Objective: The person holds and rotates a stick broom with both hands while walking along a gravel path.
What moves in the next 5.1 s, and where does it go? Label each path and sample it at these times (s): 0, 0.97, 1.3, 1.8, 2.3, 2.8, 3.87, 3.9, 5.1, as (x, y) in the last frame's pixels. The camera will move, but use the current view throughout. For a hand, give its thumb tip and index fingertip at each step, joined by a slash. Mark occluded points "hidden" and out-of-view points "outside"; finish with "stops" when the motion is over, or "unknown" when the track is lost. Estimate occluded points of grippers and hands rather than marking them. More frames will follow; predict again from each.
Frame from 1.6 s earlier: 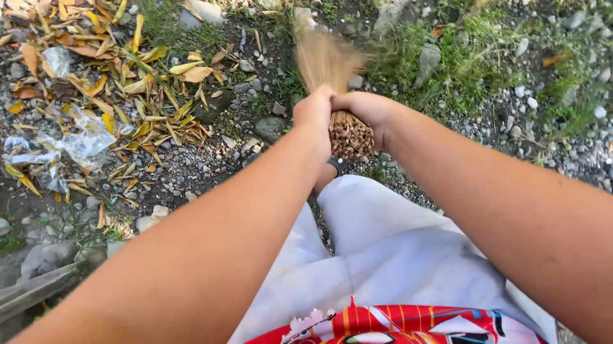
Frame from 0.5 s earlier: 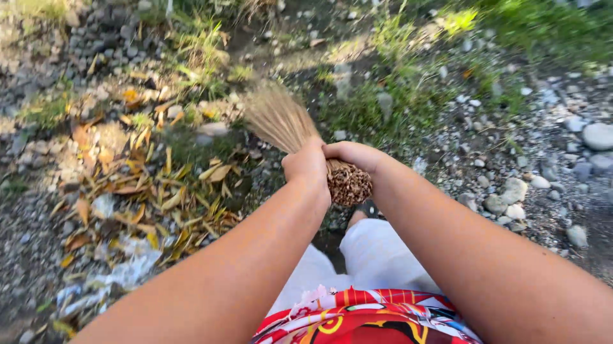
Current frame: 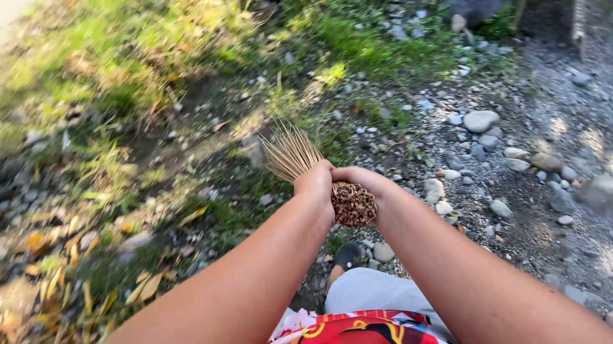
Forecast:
brown stick broom: (311, 170) (420, 76) (402, 50) (394, 52) (372, 25) (369, 36) (342, 3) (343, 3) outside
left hand: (330, 168)/(330, 173) (429, 71)/(431, 78) (408, 49)/(410, 53) (399, 49)/(406, 54) (402, 23)/(378, 41) (384, 32)/(380, 43) outside/(373, 11) outside/(374, 9) outside
right hand: (328, 174)/(323, 187) (428, 72)/(418, 79) (406, 47)/(399, 53) (398, 51)/(395, 58) (402, 32)/(393, 40) (381, 42)/(378, 48) outside/(374, 6) outside/(373, 5) outside

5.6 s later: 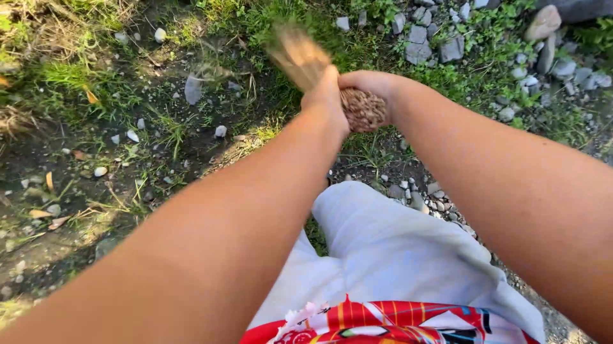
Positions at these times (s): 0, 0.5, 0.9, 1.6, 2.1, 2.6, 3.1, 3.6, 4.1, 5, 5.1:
brown stick broom: (318, 75) (268, 75) (189, 94) (151, 83) (125, 61) (113, 66) (33, 44) outside outside outside outside
left hand: (337, 63)/(347, 78) (294, 73)/(307, 80) (254, 80)/(252, 104) (225, 56)/(216, 103) (140, 52)/(169, 63) (106, 62)/(139, 67) (21, 49)/(55, 46) outside outside outside outside
right hand: (337, 78)/(332, 97) (300, 96)/(295, 105) (267, 93)/(253, 102) (229, 63)/(227, 80) (146, 50)/(162, 73) (92, 69)/(106, 87) (33, 58)/(53, 73) outside outside outside outside

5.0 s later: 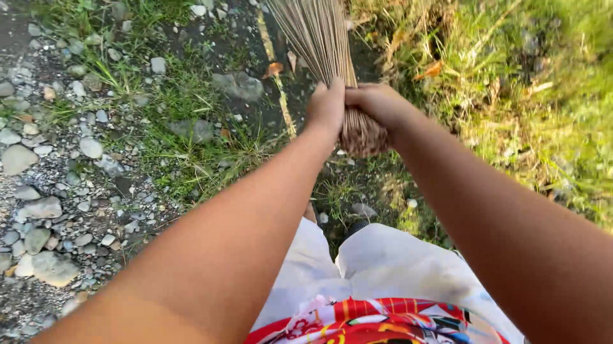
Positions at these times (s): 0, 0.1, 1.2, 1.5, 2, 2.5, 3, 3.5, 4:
brown stick broom: (335, 67) (325, 59) (292, 60) (332, 14) outside outside (429, 13) (422, 9) outside
left hand: (337, 83)/(330, 91) (327, 73)/(306, 70) (296, 61)/(309, 68) (343, 26)/(357, 36) (357, 5)/(370, 19) outside (442, 3)/(448, 27) outside/(422, 14) (459, 3)/(452, 33)
right hand: (341, 94)/(336, 103) (330, 84)/(323, 81) (304, 69)/(306, 82) (349, 28)/(346, 44) (368, 7)/(367, 18) outside (418, 26)/(412, 40) (416, 14)/(403, 33) (448, 8)/(432, 23)

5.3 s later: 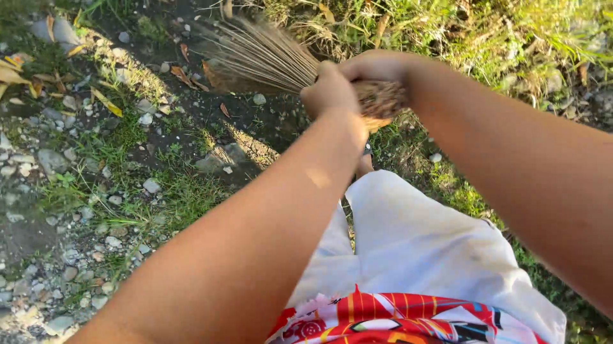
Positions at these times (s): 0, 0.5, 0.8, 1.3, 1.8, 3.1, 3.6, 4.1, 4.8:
brown stick broom: (305, 75) (326, 75) (322, 84) (330, 81) (351, 64) (369, 23) (353, 25) (365, 1) outside
left hand: (328, 66)/(337, 79) (338, 77)/(347, 89) (389, 77)/(335, 112) (345, 80)/(349, 93) (353, 68)/(357, 82) (450, 27)/(385, 60) outside/(370, 42) outside/(371, 10) (367, 3)/outside
right hand: (333, 79)/(334, 96) (335, 89)/(334, 96) (392, 100)/(378, 102) (347, 98)/(342, 95) (350, 83)/(348, 94) (459, 46)/(431, 56) (415, 25)/(392, 42) (370, 16)/(378, 23) (388, 8)/(403, 10)

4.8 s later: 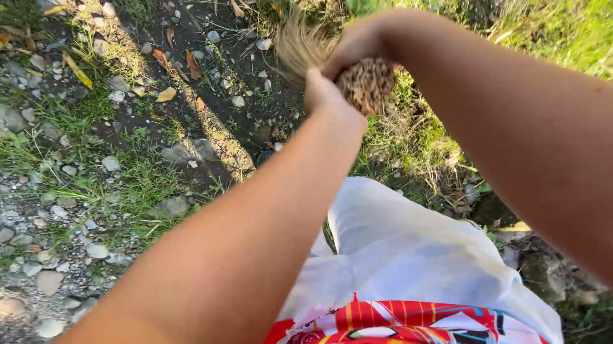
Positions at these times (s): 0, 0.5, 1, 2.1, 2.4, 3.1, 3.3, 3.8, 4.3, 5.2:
brown stick broom: (330, 59) (399, 108) (340, 83) (199, 183) (95, 238) (461, 170) (435, 170) (409, 201) (379, 208) (213, 205)
left hand: (317, 62)/(348, 57) (421, 103)/(395, 116) (376, 72)/(351, 95) (216, 183)/(227, 186) (126, 220)/(127, 232) (452, 164)/(478, 170) (421, 170)/(437, 172) (398, 200)/(412, 196) (366, 204)/(379, 203) (253, 203)/(248, 200)
right hand: (329, 77)/(349, 77) (420, 124)/(403, 126) (377, 86)/(360, 101) (212, 196)/(202, 189) (141, 230)/(146, 243) (464, 184)/(462, 191) (429, 190)/(429, 192) (401, 217)/(402, 220) (369, 222)/(370, 227) (252, 225)/(241, 220)

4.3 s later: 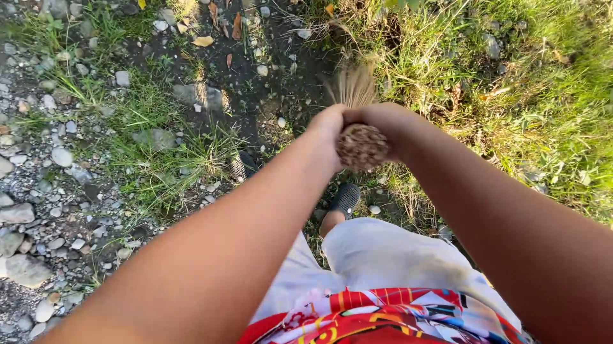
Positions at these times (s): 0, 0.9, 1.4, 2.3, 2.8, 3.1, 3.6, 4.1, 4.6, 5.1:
brown stick broom: (356, 113) (210, 47) (223, 53) outside outside outside outside outside outside outside
left hand: (345, 109)/(357, 116) (246, 59)/(241, 75) (219, 45)/(234, 61) outside outside outside outside outside outside outside
right hand: (344, 116)/(342, 130) (239, 66)/(229, 67) (206, 56)/(218, 69) outside outside outside outside outside outside outside

